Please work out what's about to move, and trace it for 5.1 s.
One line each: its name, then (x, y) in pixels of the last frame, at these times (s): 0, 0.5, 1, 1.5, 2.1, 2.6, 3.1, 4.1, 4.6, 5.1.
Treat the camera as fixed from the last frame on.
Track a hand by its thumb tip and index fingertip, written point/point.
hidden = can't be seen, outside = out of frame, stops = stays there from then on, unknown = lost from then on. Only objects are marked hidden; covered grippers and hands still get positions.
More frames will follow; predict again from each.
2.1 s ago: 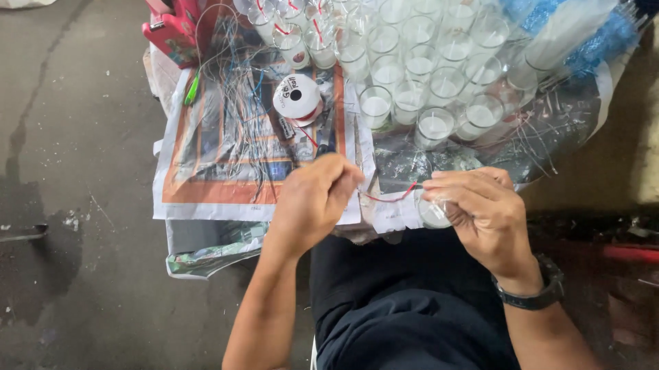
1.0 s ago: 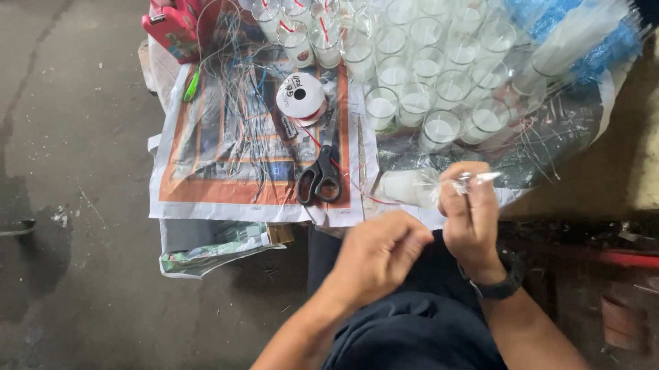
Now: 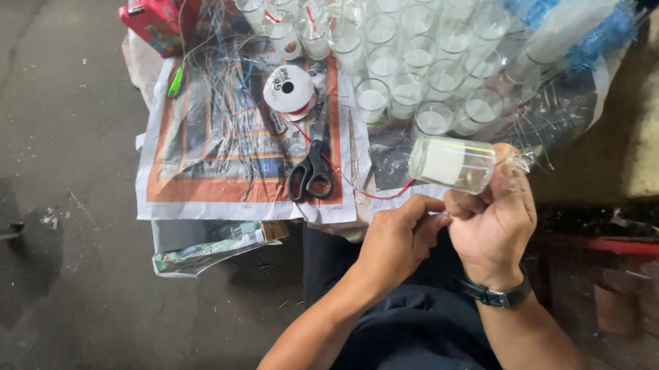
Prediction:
glass candle in clear wrap: (453, 164) (416, 171) (413, 172) (420, 188) (419, 185) (419, 185) (421, 195) (418, 197) (418, 201) (415, 202)
thin silver string: (445, 213) (418, 218) (403, 175) (415, 199) (414, 188) (414, 161) (431, 205) (425, 180) (421, 185) (428, 206)
left hand: (445, 219)/(446, 209) (413, 235)/(416, 239) (384, 191)/(381, 197) (408, 225)/(399, 231) (414, 227)/(409, 233) (399, 141)/(397, 104) (430, 177)/(429, 174) (424, 175)/(425, 176) (412, 178)/(417, 187) (406, 185)/(400, 188)
right hand: (500, 168)/(494, 183) (450, 173)/(445, 177) (422, 157)/(424, 164) (430, 173)/(435, 175) (433, 179)/(416, 173) (418, 171)/(422, 176) (424, 171)/(425, 180) (429, 179)/(427, 179) (419, 193)/(427, 182) (450, 225)/(453, 232)

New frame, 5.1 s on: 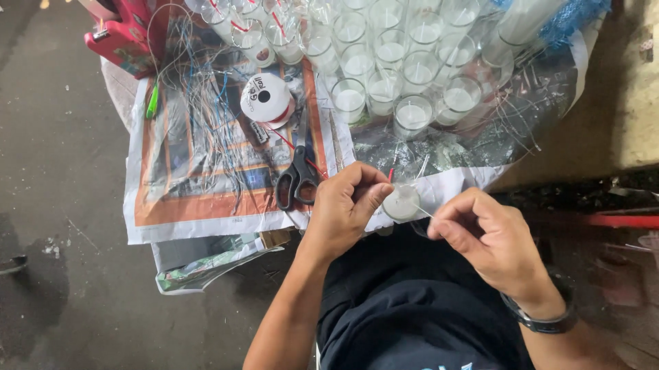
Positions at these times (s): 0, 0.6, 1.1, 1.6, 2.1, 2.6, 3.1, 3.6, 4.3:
black-handled scissors: (299, 168) (299, 168) (299, 168) (299, 168) (299, 168) (299, 168) (299, 168) (299, 168) (291, 193)
thin silver string: (414, 206) (407, 216) (403, 191) (398, 192) (410, 183) (416, 189) (408, 191) (427, 202) (364, 178)
left hand: (389, 186)/(384, 189) (396, 164)/(379, 172) (394, 171)/(400, 171) (393, 207)/(399, 202) (408, 173)/(405, 173) (406, 188)/(407, 190) (390, 186)/(388, 184) (293, 172)/(280, 159) (292, 223)/(290, 187)
right hand: (437, 223)/(441, 229) (433, 249)/(411, 246) (414, 222)/(400, 218) (403, 177)/(403, 197) (419, 192)/(411, 188) (430, 172)/(428, 168) (431, 185)/(430, 185) (454, 205)/(455, 205) (376, 189)/(380, 191)

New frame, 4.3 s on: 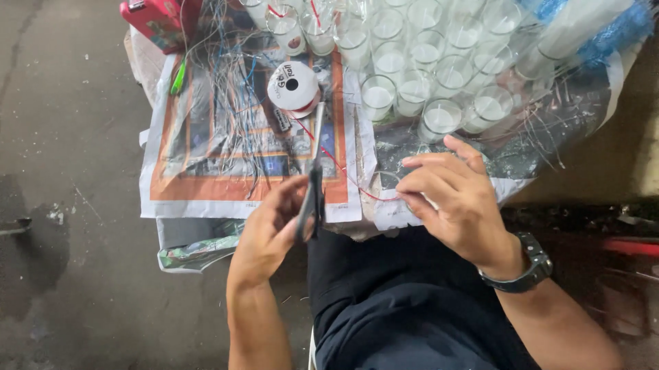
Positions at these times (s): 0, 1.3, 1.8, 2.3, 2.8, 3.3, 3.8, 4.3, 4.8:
black-handled scissors: (314, 185) (422, 258) (302, 205) (329, 168) (311, 181) stops
thin silver string: (389, 177) (465, 208) hidden hidden hidden hidden hidden hidden hidden
left hand: (311, 215)/(312, 179) (420, 304)/(434, 272) (283, 235)/(281, 225) (318, 186)/(319, 192) (382, 184)/(382, 188) (397, 160)/(396, 158) (412, 153)/(414, 153) (405, 200)/(405, 196) (424, 214)/(419, 214)
right hand: (400, 189)/(404, 192) (500, 197)/(504, 203) unknown

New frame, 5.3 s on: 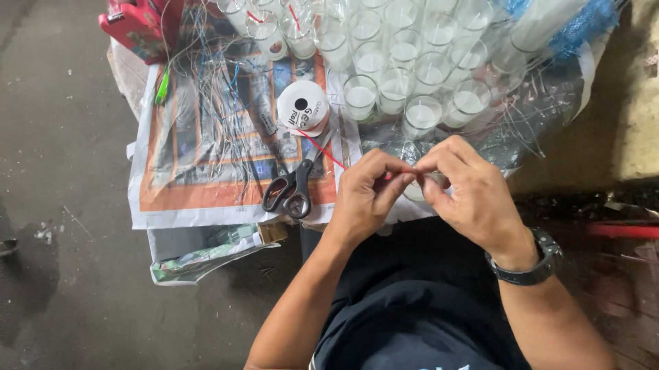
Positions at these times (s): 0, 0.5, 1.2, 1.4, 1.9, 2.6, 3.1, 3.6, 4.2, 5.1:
glass candle in clear wrap: (417, 185) (417, 185) (417, 185) (417, 185) (417, 185) (409, 169) (405, 167) (400, 167) (409, 162) (409, 162)
black-handled scissors: (298, 178) (298, 178) (298, 178) (298, 178) (298, 178) (298, 178) (298, 178) (298, 178) (298, 178) (281, 202)
left hand: (413, 175)/(412, 171) (418, 164)/(418, 164) (413, 168)/(415, 175) (411, 163)/(413, 171) (400, 176)/(396, 178) (397, 211)/(388, 200) (400, 208)/(393, 214) (405, 227)/(386, 234) (309, 197)/(305, 175) (265, 225)/(279, 194)
right hand: (421, 174)/(414, 170) (429, 165)/(426, 166) (435, 163)/(428, 162) (431, 176)/(428, 167) (431, 166)/(433, 166) (429, 179)/(441, 150) (415, 160)/(422, 157) (408, 148)/(420, 157) (415, 177)/(436, 139) (415, 187)/(414, 169)

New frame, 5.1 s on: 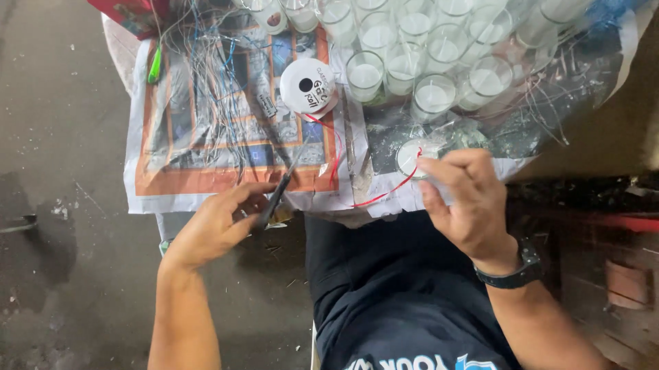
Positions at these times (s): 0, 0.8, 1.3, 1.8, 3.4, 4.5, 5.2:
glass candle in clear wrap: (416, 158) (416, 158) (416, 158) (416, 158) (256, 26) (302, 31) (302, 31)
glass candle in clear wrap: (338, 21) (338, 21) (338, 21) (338, 21) hidden outside (392, 165)
black-handled scissors: (278, 193) (315, 235) (401, 215) (339, 176) (235, 139) (249, 137) (304, 174)
left hand: (261, 217)/(275, 185) (329, 276)/(349, 221) (399, 260)/(410, 221) (315, 213)/(327, 158) (273, 154)/(243, 124) (285, 155)/(252, 125) (284, 176)/(278, 158)
right hand: (419, 180)/(418, 162) (439, 172)/(437, 173) (437, 177)/(438, 178) (454, 138)/(452, 114) (255, 22)/outside outside (415, 181)/(407, 152)

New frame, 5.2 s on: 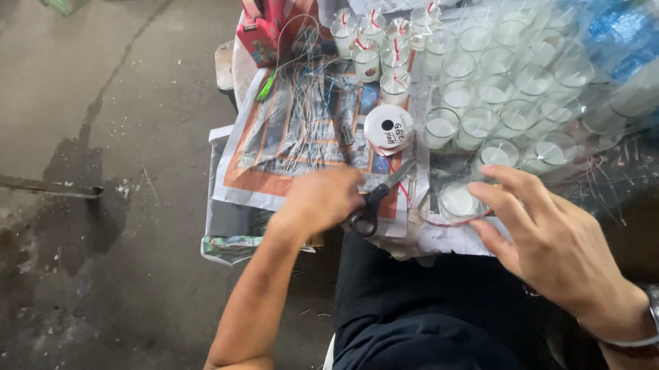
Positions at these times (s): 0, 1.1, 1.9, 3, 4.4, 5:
glass candle in clear wrap: (459, 201) (460, 202) (464, 208) (464, 218) (467, 218) (467, 222)
left hand: (352, 195)/(350, 180) (369, 138)/(373, 134) (432, 214)/(435, 166) (462, 210)/(459, 208) (463, 208)/(464, 205) (464, 211)/(466, 209)
right hand: (480, 218)/(480, 191) (449, 221)/(478, 178) (460, 229)/(470, 178) (475, 206)/(472, 197) (476, 211)/(476, 197) (478, 211)/(474, 210)

